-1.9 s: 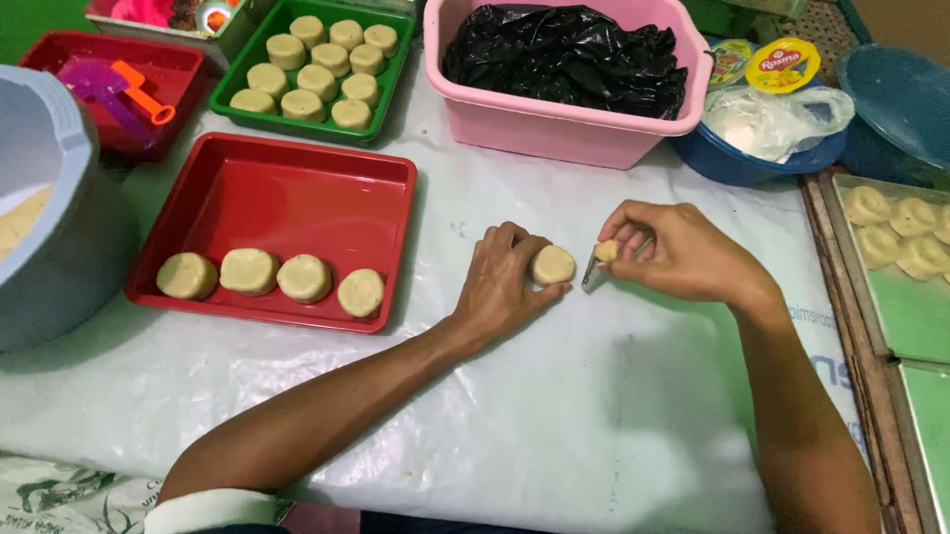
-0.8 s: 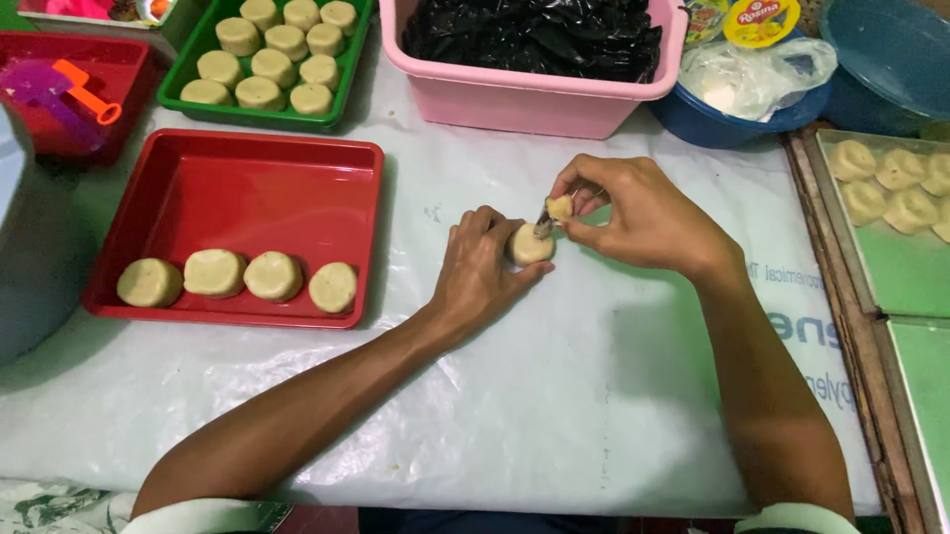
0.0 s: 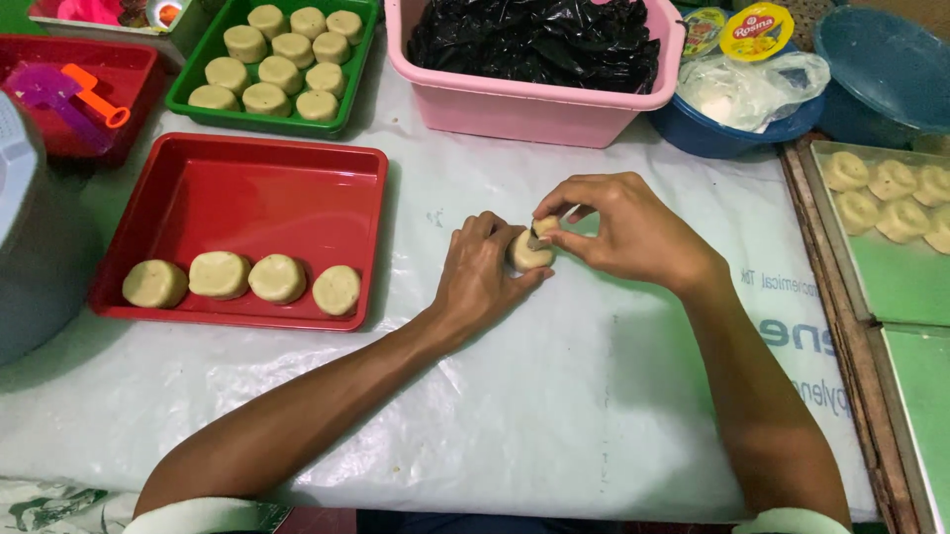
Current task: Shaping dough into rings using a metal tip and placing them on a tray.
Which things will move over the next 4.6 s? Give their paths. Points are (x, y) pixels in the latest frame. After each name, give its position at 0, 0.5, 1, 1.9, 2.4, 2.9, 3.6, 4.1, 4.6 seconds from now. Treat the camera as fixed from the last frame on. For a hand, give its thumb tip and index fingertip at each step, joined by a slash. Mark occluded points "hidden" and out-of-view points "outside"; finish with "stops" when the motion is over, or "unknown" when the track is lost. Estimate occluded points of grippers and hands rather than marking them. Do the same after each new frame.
right hand: (551, 238)/(542, 217) (557, 238)/(545, 218) (553, 241)/(533, 239) (550, 243)/(551, 235) (542, 256)/(544, 252) (553, 249)/(546, 253) (546, 252)/(548, 252) (546, 250)/(550, 249) (537, 250)/(545, 246)

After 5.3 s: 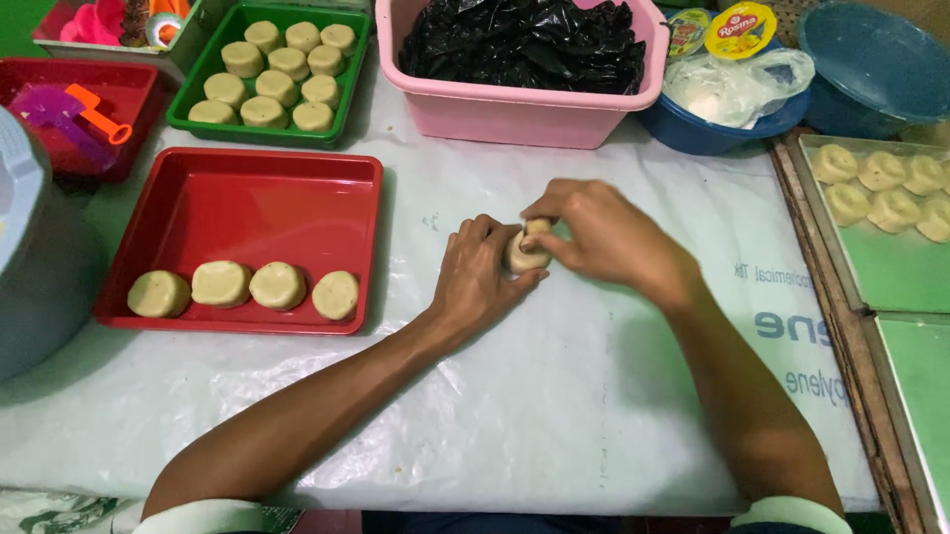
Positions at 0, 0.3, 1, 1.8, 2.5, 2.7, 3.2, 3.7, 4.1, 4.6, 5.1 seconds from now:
metal piping tip: (533, 234) (571, 227) (564, 258) (564, 274) stops
round dough piece: (527, 252) (532, 250) (532, 248) (529, 248) (531, 246) (531, 233) (530, 230) (524, 226) (525, 221) (599, 200) outside
left hand: (536, 277)/(519, 235) (541, 281)/(527, 253) (540, 280)/(525, 254) (520, 248)/(507, 242) (520, 237)/(508, 208) (517, 232)/(504, 201) (516, 229)/(496, 193) (508, 224)/(483, 190) (506, 221)/(479, 190) (567, 203)/(545, 174) (808, 319)/(816, 291)
right hand: (539, 239)/(533, 224) (583, 230)/(576, 215) (579, 248)/(574, 247) (564, 251)/(563, 250) (541, 247)/(533, 235) (538, 229)/(530, 219) (531, 221)/(525, 217) (532, 202)/(517, 198) (538, 203)/(524, 204) (605, 192)/(591, 177) outside

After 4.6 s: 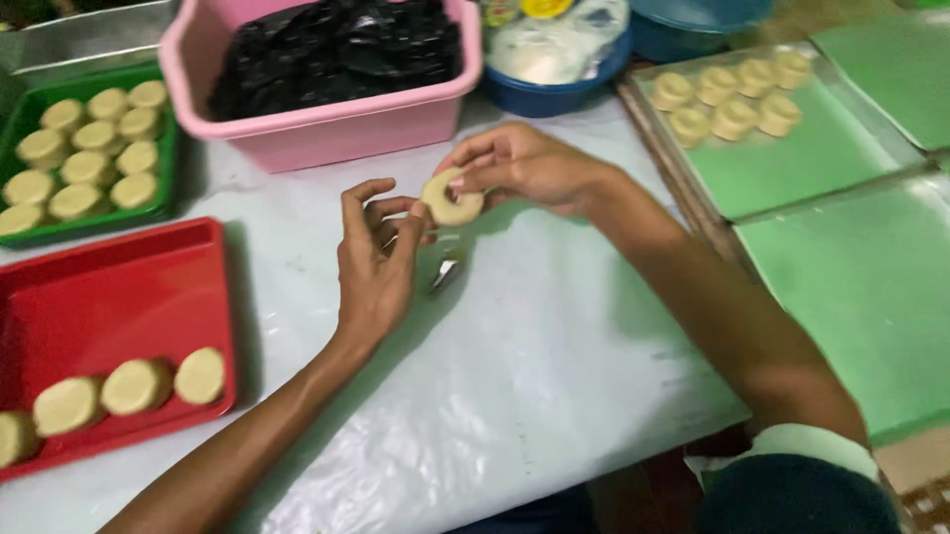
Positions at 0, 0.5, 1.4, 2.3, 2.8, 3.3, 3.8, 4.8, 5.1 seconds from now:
round dough piece: (451, 196) (840, 85) (806, 140) hidden hidden hidden hidden hidden hidden
round dough piece: (12, 439) (12, 439) (12, 439) (12, 439) (12, 439) (12, 439) outside (182, 254) (373, 256)
left hand: (416, 210)/(389, 184) (678, 255)/(680, 226) (760, 296)/(765, 260) (700, 321)/(688, 291) (399, 368)/(389, 346) (318, 338)/(316, 323) (322, 311)/(271, 250) (290, 314)/(231, 268) (351, 325)/(307, 250)
right hand: (451, 187)/(438, 174) (863, 67)/(845, 71) (817, 123)/(818, 125) (779, 54)/(768, 34) (439, 172)/(414, 149) (97, 364)/(86, 341) outside (187, 257)/(155, 213) (382, 254)/(358, 221)

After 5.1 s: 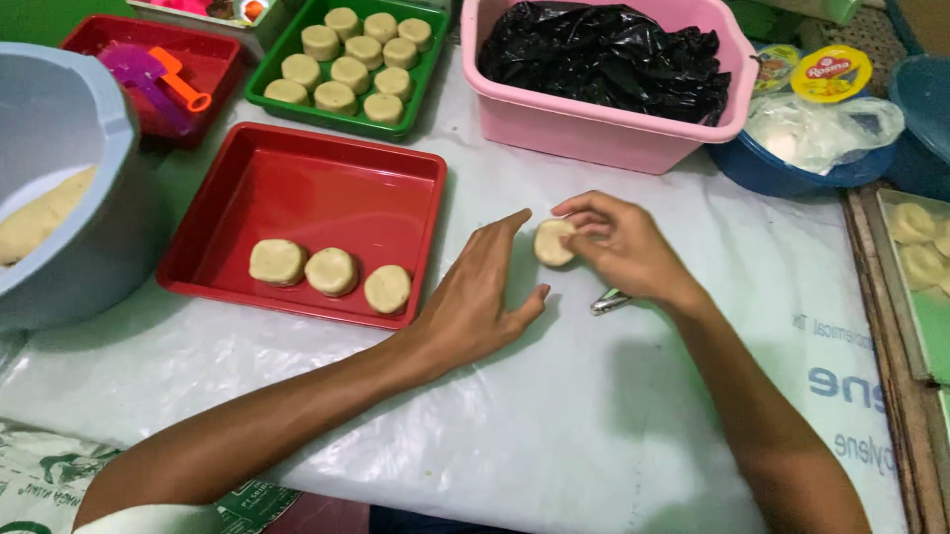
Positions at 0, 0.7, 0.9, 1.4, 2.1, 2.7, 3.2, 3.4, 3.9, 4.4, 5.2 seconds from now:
metal piping tip: (610, 301) (617, 295) (620, 297) (595, 280) (586, 235) (569, 232) (561, 235) (563, 233) (557, 239) (560, 234) (553, 241)
left hand: (531, 294)/(525, 214) (558, 278)/(548, 211) (559, 274)/(548, 209) (558, 276)/(547, 209) stops
right hand: (570, 243)/(559, 207) (619, 305)/(627, 275) (649, 321)/(642, 291) (619, 303)/(625, 285) (602, 243)/(597, 220) (581, 235)/(569, 220) (574, 235)/(569, 220) (577, 236)/(573, 219) (573, 245)/(561, 235) (573, 234)/(577, 227) (562, 250)/(563, 236)

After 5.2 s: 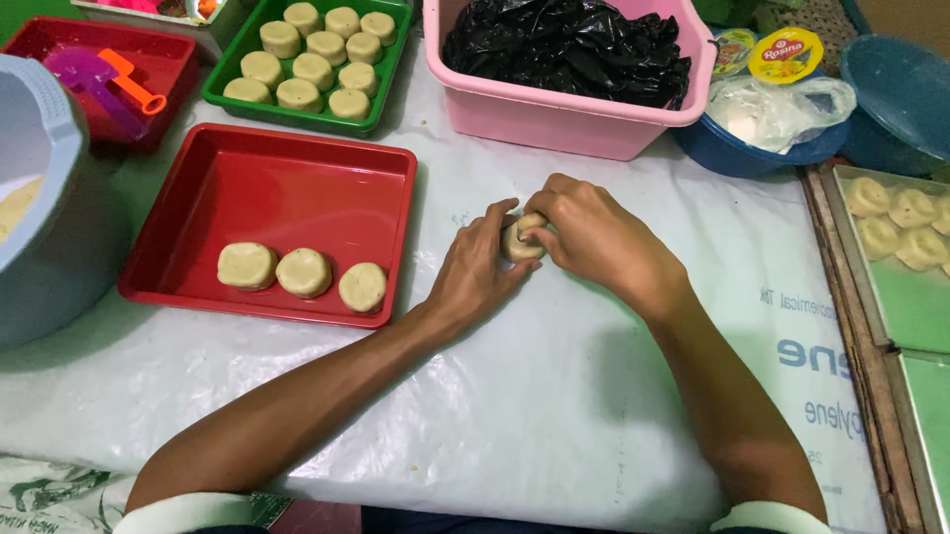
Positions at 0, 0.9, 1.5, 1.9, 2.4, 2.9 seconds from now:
metal piping tip: (528, 230) (524, 236) (528, 235) (528, 239) (547, 249) (555, 297)
left hand: (531, 264)/(518, 204) (530, 266)/(518, 206) (529, 265)/(518, 205) (533, 265)/(522, 206) (534, 270)/(526, 245) (537, 269)/(526, 246)
right hand: (538, 238)/(538, 225) (533, 236)/(537, 226) (539, 240)/(537, 230) (537, 249)/(529, 228) (552, 261)/(564, 237) (555, 296)/(574, 287)

